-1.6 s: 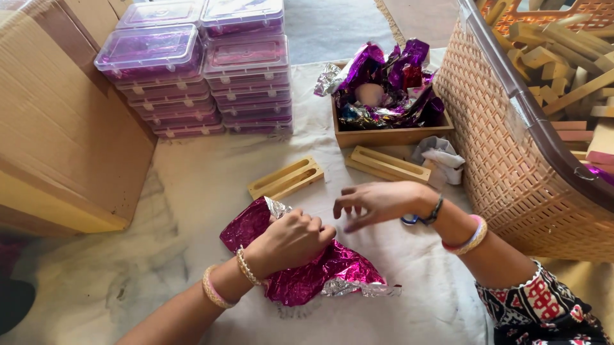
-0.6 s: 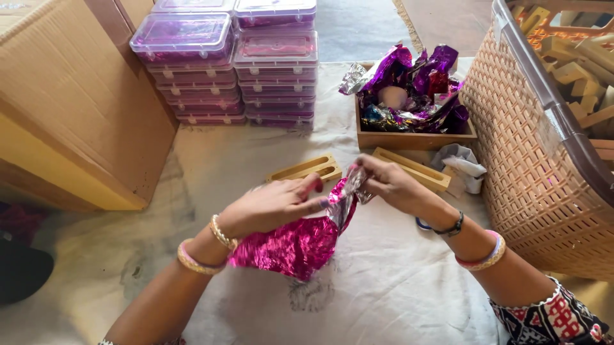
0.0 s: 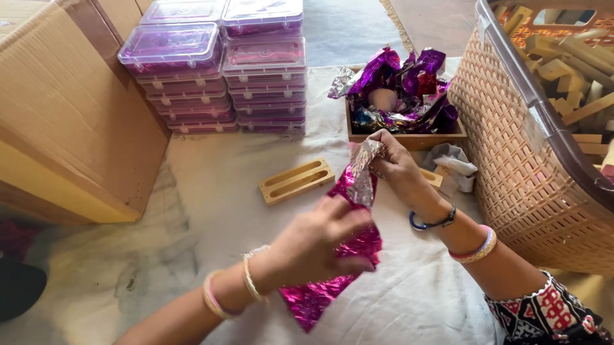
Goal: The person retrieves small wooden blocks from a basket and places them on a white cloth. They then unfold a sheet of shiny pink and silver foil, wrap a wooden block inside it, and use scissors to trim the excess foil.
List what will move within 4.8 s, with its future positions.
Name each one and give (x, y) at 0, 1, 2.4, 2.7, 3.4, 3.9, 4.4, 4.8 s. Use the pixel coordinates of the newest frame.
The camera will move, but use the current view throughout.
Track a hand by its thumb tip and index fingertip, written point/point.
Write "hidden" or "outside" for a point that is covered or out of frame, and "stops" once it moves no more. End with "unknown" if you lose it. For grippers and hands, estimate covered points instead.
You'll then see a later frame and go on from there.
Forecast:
shiny pink and silver foil sheet: (341, 240) (325, 220) (355, 233) (352, 248) (337, 233) (341, 235) (338, 225) (336, 226)
left hand: (371, 267)/(369, 218) (287, 198)/(291, 190) (331, 239)/(333, 226) (355, 267)/(369, 226) (352, 264)/(354, 223) (345, 269)/(353, 221) (342, 243)/(344, 217) (346, 253)/(349, 207)
right hand: (365, 157)/(365, 148) (374, 158)/(378, 136) (363, 165)/(370, 148) (352, 176)/(359, 151) (390, 234)/(384, 221) (397, 241)/(399, 229) (376, 222)/(379, 203) (368, 230)/(359, 211)

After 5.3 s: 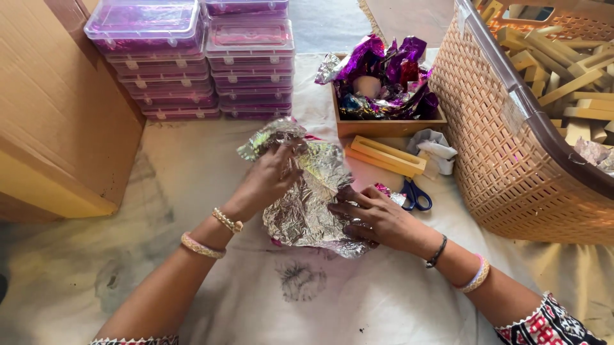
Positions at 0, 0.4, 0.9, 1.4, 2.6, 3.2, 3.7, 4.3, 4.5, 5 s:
shiny pink and silver foil sheet: (309, 196) (307, 201) (319, 209) (327, 215) (355, 221) (351, 219) (349, 225) (341, 225) (345, 228) (355, 225)
left hand: (304, 178)/(300, 145) (280, 169)/(276, 141) (279, 163)/(282, 131) (307, 184)/(332, 150) (351, 265)/(375, 251) (342, 255)/(353, 237) (331, 241)/(314, 204) (280, 208)/(274, 196) (327, 207)/(325, 199) (337, 260)/(361, 211)
right hand: (347, 230)/(329, 207) (347, 231)/(330, 208) (346, 232)/(340, 192) (346, 231)/(345, 172) (377, 183)/(380, 161) (373, 236)/(355, 207) (371, 246)/(347, 191) (370, 247)/(348, 189) (370, 248)/(347, 191) (393, 174)/(387, 176)

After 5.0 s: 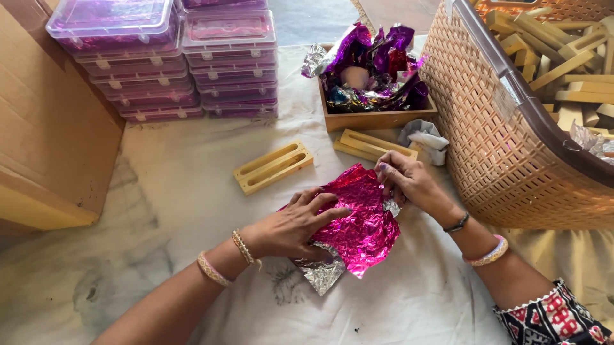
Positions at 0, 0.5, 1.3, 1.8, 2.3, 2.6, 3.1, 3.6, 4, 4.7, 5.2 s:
shiny pink and silver foil sheet: (345, 222) (341, 216) (336, 211) (335, 210) (335, 212) (338, 211) (339, 213) (341, 212) (343, 214) (343, 217) (331, 213)
left hand: (329, 259)/(350, 207) (314, 217)/(338, 203) (306, 214)/(325, 199) (309, 220)/(321, 208) (309, 225)/(322, 206) (307, 223)/(322, 206) (308, 223)/(322, 208) (308, 224)/(323, 205) (306, 233)/(340, 211) (308, 227)/(337, 211) (274, 207)/(280, 197)
right hand: (382, 167)/(377, 170) (374, 174)/(371, 176) (361, 198)/(365, 177) (371, 231)/(364, 217) (372, 226)/(365, 210) (388, 220)/(383, 211) (374, 192)/(371, 184) (339, 183)/(315, 166) (342, 166)/(345, 162) (339, 186)/(332, 170) (346, 202)/(328, 167)

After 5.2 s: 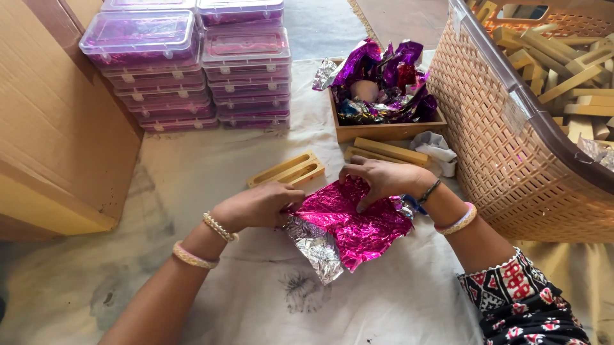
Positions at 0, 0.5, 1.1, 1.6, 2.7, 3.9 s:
shiny pink and silver foil sheet: (345, 222) (343, 227) (346, 226) (341, 225) (341, 219) (331, 223)
left hand: (290, 216)/(295, 207) (306, 209)/(307, 197) (291, 248)/(298, 220) (269, 234)/(268, 226) (271, 210)/(261, 204) (255, 164)/(241, 179)

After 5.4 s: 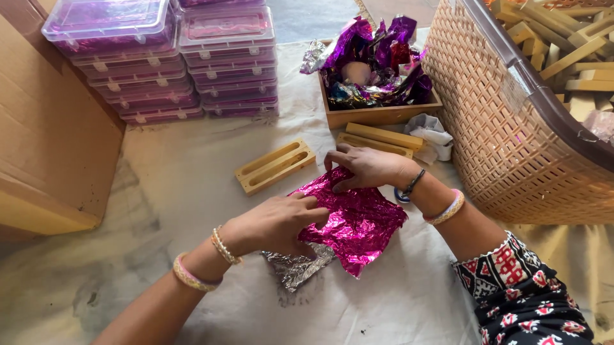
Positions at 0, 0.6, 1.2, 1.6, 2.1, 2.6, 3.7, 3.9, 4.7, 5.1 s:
shiny pink and silver foil sheet: (341, 222) (324, 218) (324, 214) (320, 212) (326, 212) stops
left hand: (315, 254)/(315, 227) (309, 195)/(301, 192) (308, 192)/(302, 188) (302, 184)/(299, 180) (310, 193)/(305, 188) (309, 192)/(303, 186) (314, 198)/(313, 188) stops
right hand: (335, 191)/(329, 170) (333, 190)/(330, 171) (338, 168)/(335, 163) (350, 171)/(335, 163) (337, 164)/(335, 168) (346, 177)/(334, 166) (344, 184)/(332, 169) (340, 181)/(333, 170) stops

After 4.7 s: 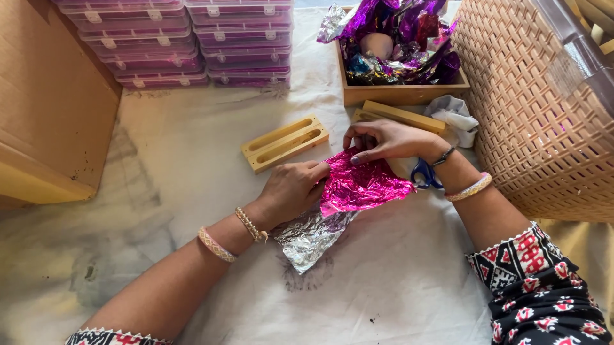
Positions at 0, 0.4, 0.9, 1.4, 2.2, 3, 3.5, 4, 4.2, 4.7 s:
shiny pink and silver foil sheet: (340, 199) (339, 200) (343, 200) (349, 208) (344, 210) (345, 207) (335, 194) (336, 206) (339, 211) (336, 202)
left hand: (328, 185)/(326, 174) (328, 183)/(326, 173) (330, 187)/(328, 178) (339, 205)/(329, 199) (321, 210)/(335, 200) (334, 233)/(340, 218) (318, 198)/(323, 185) (319, 220)/(327, 211) (326, 224)/(321, 217) (344, 242)/(338, 224)
right hand: (353, 161)/(347, 149) (353, 161)/(347, 148) (355, 163)/(347, 148) (364, 160)/(357, 149) (370, 199)/(362, 176) (360, 194)/(354, 175) (364, 157)/(357, 155) (366, 191)/(358, 172) (377, 200)/(358, 172) (374, 202)/(358, 173)

